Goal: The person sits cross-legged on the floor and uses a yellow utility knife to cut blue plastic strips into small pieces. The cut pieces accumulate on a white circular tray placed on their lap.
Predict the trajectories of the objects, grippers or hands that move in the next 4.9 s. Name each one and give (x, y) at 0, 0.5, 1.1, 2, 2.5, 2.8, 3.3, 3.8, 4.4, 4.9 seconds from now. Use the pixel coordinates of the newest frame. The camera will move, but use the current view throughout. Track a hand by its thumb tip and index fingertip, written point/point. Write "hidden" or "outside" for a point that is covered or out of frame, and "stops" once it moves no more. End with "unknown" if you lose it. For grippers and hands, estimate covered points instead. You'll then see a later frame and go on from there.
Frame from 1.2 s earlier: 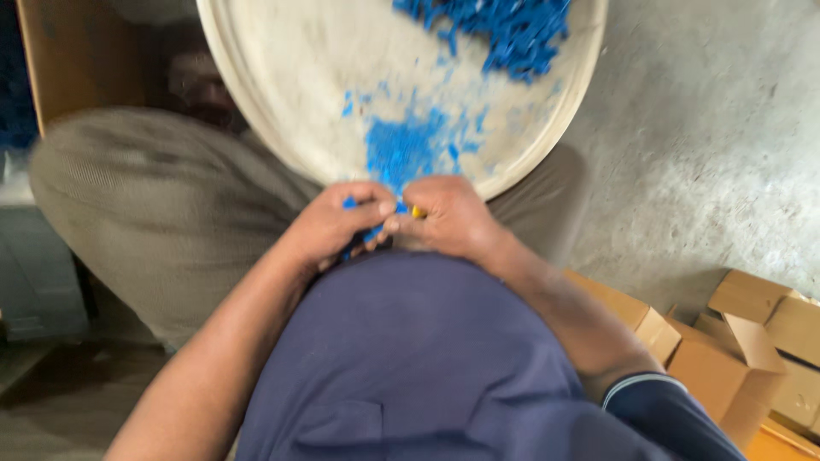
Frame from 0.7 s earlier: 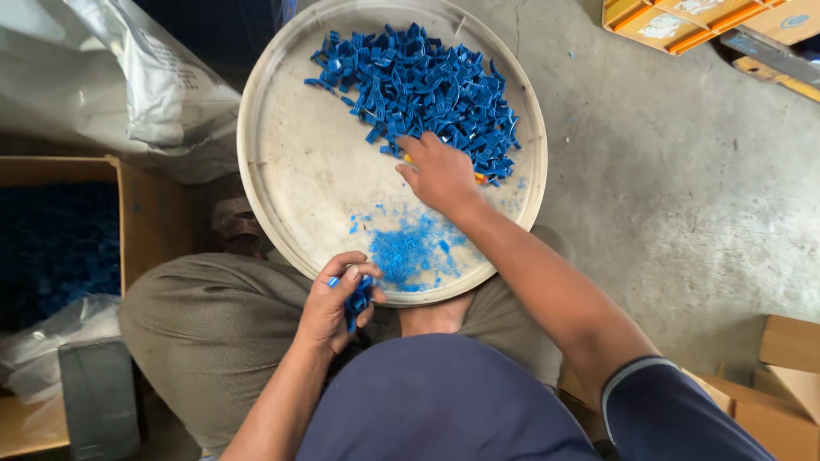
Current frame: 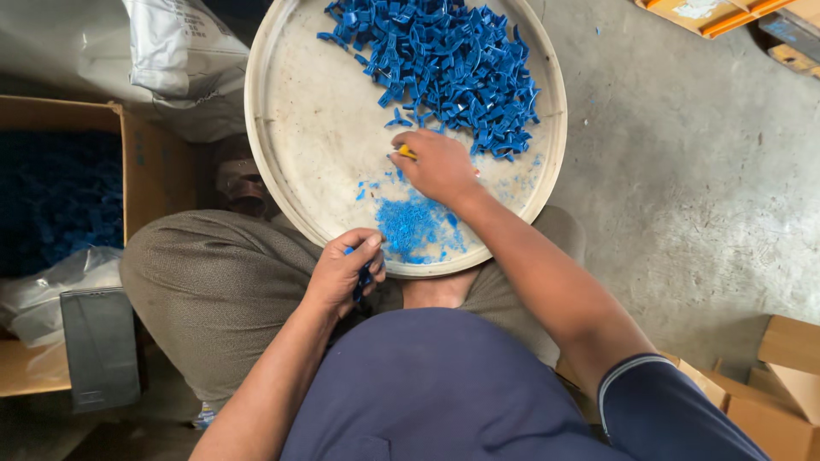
yellow utility knife: (409, 152) (431, 215) (420, 244) (419, 251) (431, 235) (421, 241) (423, 235) (419, 249) stops
handful of blue plastic pieces: (361, 275) (364, 246) (374, 259) (370, 257) (368, 245) (363, 241) (366, 247) (369, 251) stops
small blue plastic piece: hidden (397, 226) (407, 251) (406, 250) (399, 237) (392, 231) (408, 239) (407, 252) stops
left hand: (375, 238)/(383, 243) (390, 235)/(390, 218) (400, 251)/(407, 255) (397, 248)/(404, 254) (398, 245)/(403, 238) (392, 235)/(396, 232) (395, 244)/(405, 244) (399, 253)/(404, 259) (401, 250)/(409, 258) (400, 246)/(408, 253)
right hand: (396, 159)/(399, 146) (409, 225)/(414, 223) (396, 270)/(422, 248) (394, 268)/(424, 254) (405, 240)/(413, 236) (401, 249)/(405, 252) (396, 261)/(411, 232) (393, 268)/(429, 251) stops

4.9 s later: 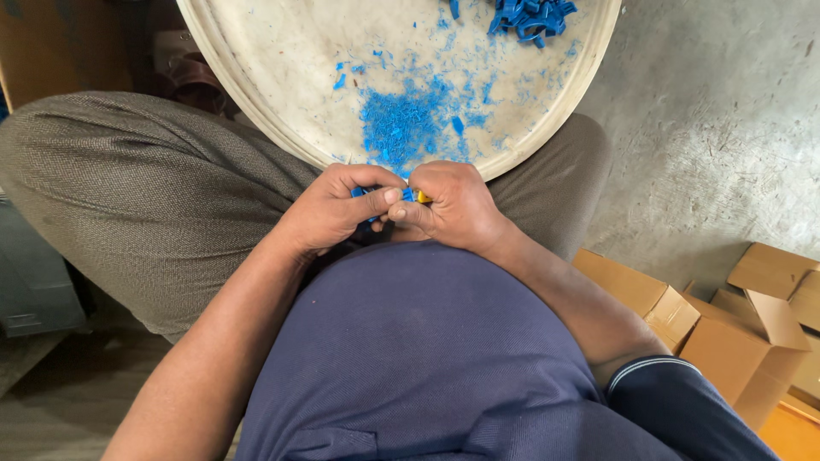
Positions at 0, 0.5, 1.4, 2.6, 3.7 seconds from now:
yellow utility knife: (423, 197) (443, 171) (413, 181) (457, 179) (458, 176)
small blue plastic piece: (409, 195) (396, 178) (395, 185) stops
left hand: (397, 193)/(407, 202) (375, 170)/(392, 167) (387, 180)/(391, 171) (386, 186)/(386, 174) (382, 190)/(381, 176)
right hand: (389, 216)/(431, 200) (410, 178)/(414, 172) (381, 210)/(421, 189) (390, 210)/(420, 181) (390, 209)/(421, 185)

